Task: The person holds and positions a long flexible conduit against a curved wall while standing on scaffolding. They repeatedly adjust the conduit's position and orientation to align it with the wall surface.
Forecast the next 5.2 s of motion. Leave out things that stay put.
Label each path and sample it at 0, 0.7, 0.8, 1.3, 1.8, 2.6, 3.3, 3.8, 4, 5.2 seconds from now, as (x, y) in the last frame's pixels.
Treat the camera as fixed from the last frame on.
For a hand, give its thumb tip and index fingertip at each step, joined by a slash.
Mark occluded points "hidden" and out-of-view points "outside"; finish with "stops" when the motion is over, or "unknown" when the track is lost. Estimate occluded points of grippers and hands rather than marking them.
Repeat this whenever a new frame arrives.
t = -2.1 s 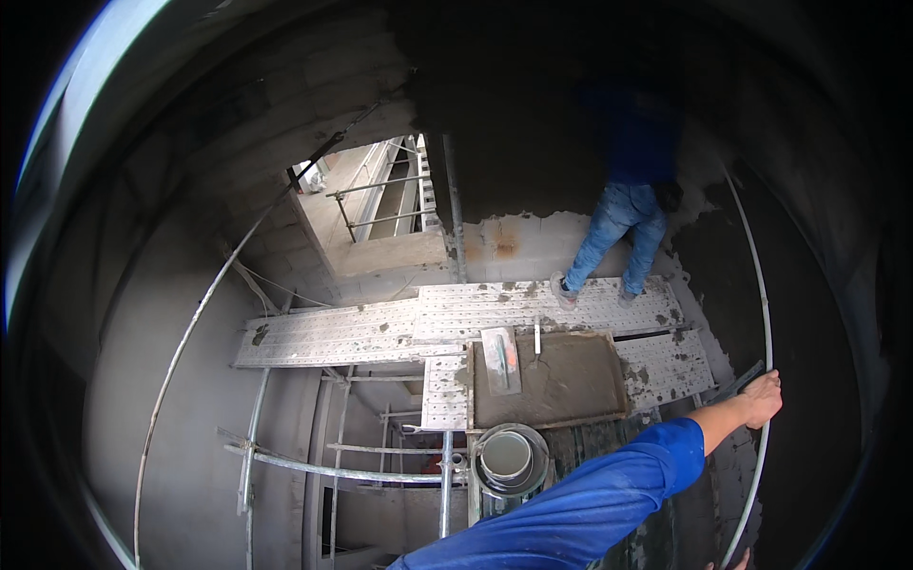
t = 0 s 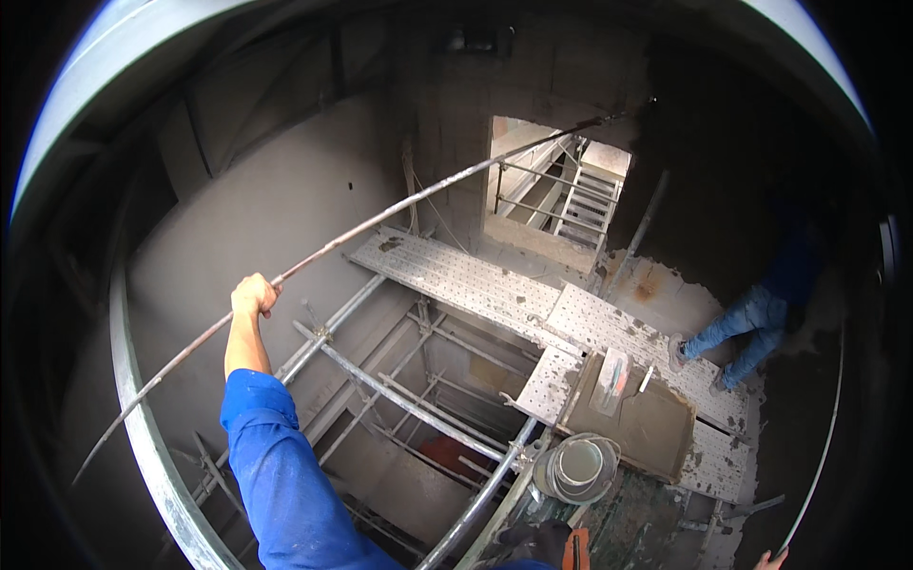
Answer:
left hand: (279, 288)/(269, 302) (258, 282)/(253, 285) (257, 285)/(256, 287) (258, 292)/(259, 296) (262, 290)/(258, 290) (265, 280)/(255, 284) (263, 282)/(255, 282) (265, 279)/(256, 275) (267, 278)/(257, 271) (264, 280)/(256, 281)
right hand: (770, 551)/(786, 547) (778, 554)/(798, 546) (778, 554)/(797, 547) (764, 566)/(787, 554) (775, 546)/(790, 540) (773, 544)/(781, 548) (780, 543)/(793, 542) (789, 539)/(803, 537) (790, 538)/(804, 536) (784, 541)/(797, 540)

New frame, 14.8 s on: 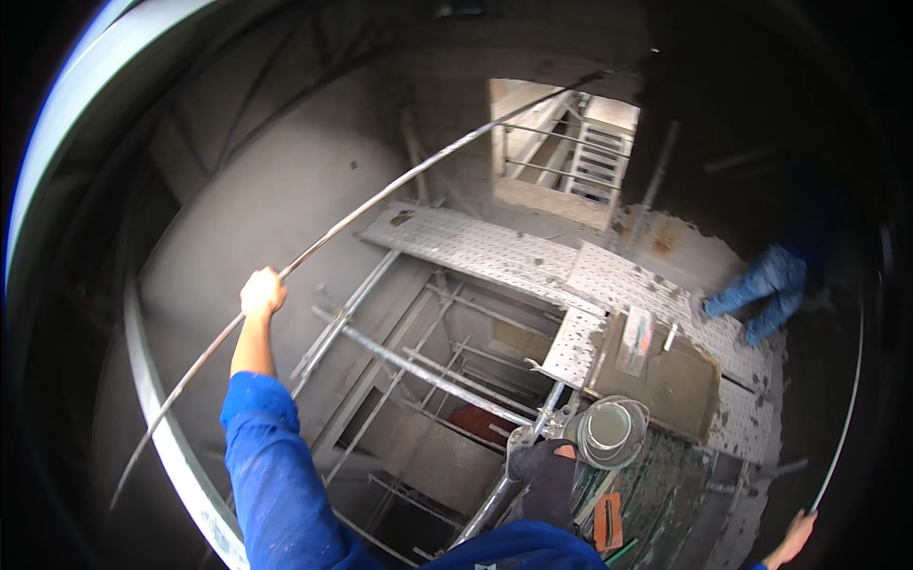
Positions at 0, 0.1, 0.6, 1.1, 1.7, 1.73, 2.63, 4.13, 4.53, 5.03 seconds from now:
left hand: (275, 287)/(275, 285) (272, 286)/(270, 285) (269, 280)/(268, 278) stops
right hand: (806, 511)/(817, 508) (802, 516)/(813, 515) (800, 516)/(807, 519) (799, 515)/(808, 519) (797, 518)/(804, 522) (798, 517)/(805, 521) (798, 516)/(804, 522) (798, 516)/(806, 520) stops

